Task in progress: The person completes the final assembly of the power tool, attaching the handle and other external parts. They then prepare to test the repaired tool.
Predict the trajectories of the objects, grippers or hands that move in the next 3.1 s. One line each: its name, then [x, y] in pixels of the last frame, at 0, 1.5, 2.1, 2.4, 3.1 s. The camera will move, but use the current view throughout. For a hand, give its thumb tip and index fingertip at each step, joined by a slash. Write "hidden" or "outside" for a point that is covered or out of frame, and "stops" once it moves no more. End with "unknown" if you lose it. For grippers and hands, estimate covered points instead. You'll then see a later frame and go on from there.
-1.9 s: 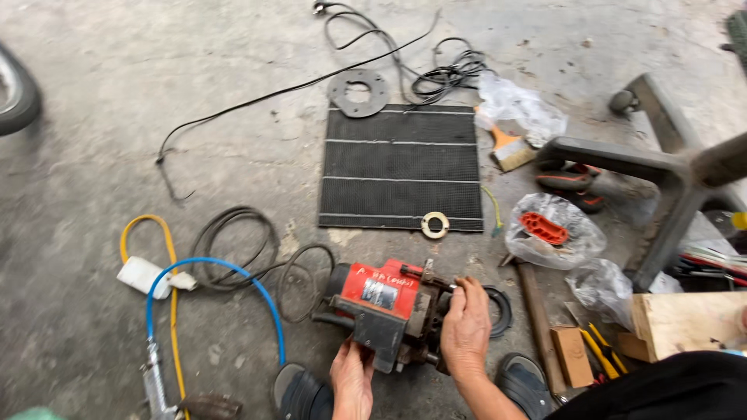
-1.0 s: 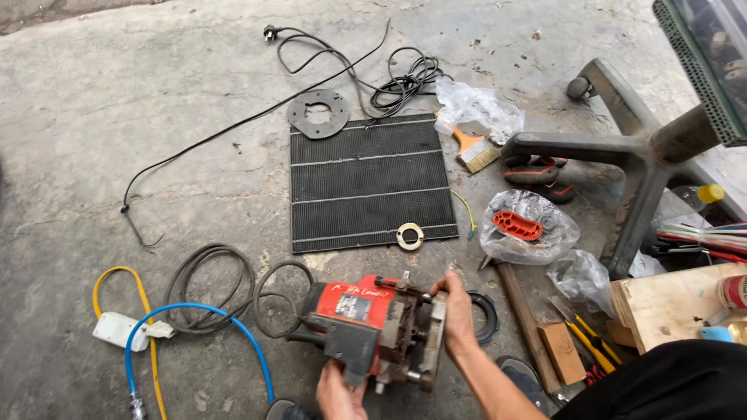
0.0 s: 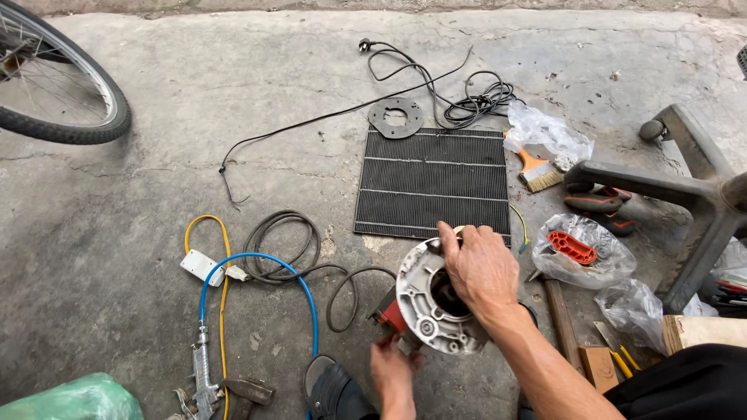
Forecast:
left hand: [392, 347]/[397, 339] [408, 342]/[392, 331] [393, 346]/[412, 343] [397, 327]/[416, 332] [399, 315]/[420, 325]
right hand: [441, 232]/[463, 254] [348, 288]/[368, 251] [357, 284]/[366, 258] [355, 283]/[366, 260] [355, 286]/[364, 266]

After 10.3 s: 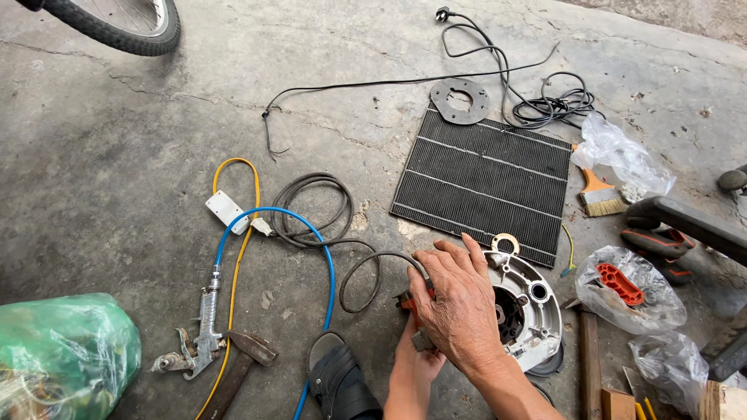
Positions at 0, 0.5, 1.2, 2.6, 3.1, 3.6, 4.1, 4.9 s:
left hand: [415, 315]/[430, 329] [411, 316]/[427, 327] [370, 323]/[397, 319] [354, 333]/[385, 335] [372, 324]/[405, 328] [373, 321]/[400, 325] [366, 324]/[396, 329] [376, 315]/[402, 319]

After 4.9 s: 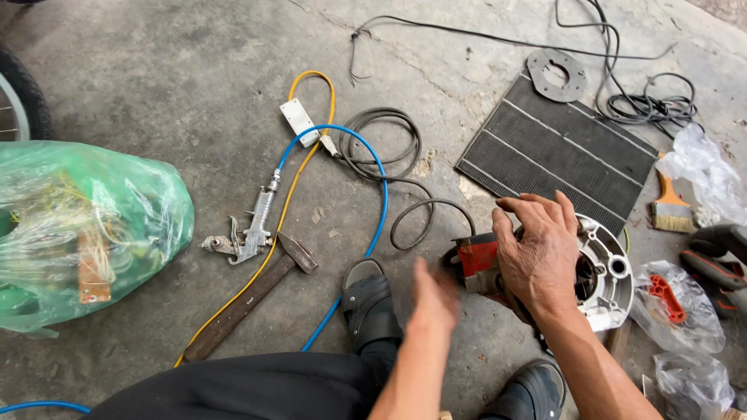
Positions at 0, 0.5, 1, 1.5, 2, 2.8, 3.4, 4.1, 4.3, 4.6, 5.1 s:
left hand: [413, 256]/[432, 270] [415, 249]/[445, 270] [403, 257]/[416, 268] [418, 264]/[438, 278] [423, 266]/[440, 283] [423, 256]/[440, 275] [405, 261]/[414, 272] [435, 268]/[443, 283] [406, 254]/[413, 259] [438, 265]/[436, 272] [435, 222]/[435, 207]
right hand: [493, 214]/[495, 207] [493, 213]/[494, 207] [494, 213]/[496, 206] [493, 213]/[495, 204] [493, 214]/[495, 206] [492, 213]/[493, 206] [492, 213]/[493, 206] [491, 211]/[494, 204] [492, 211]/[495, 204] [491, 211]/[494, 204] [505, 206]/[507, 196]

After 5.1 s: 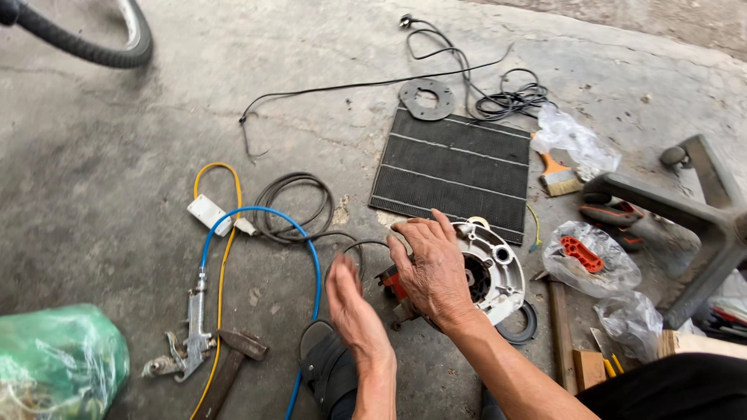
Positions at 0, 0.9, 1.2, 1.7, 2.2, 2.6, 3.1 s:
left hand: [344, 278]/[346, 261] [473, 281]/[420, 230] [471, 281]/[421, 245] [489, 258]/[430, 219] [542, 207]/[481, 167] [593, 106]/[545, 149] [702, 51]/[669, 96]
right hand: [394, 244]/[395, 233] [512, 244]/[498, 249] [495, 286]/[515, 270] [511, 261]/[518, 248] [703, 254]/[650, 242] outside outside

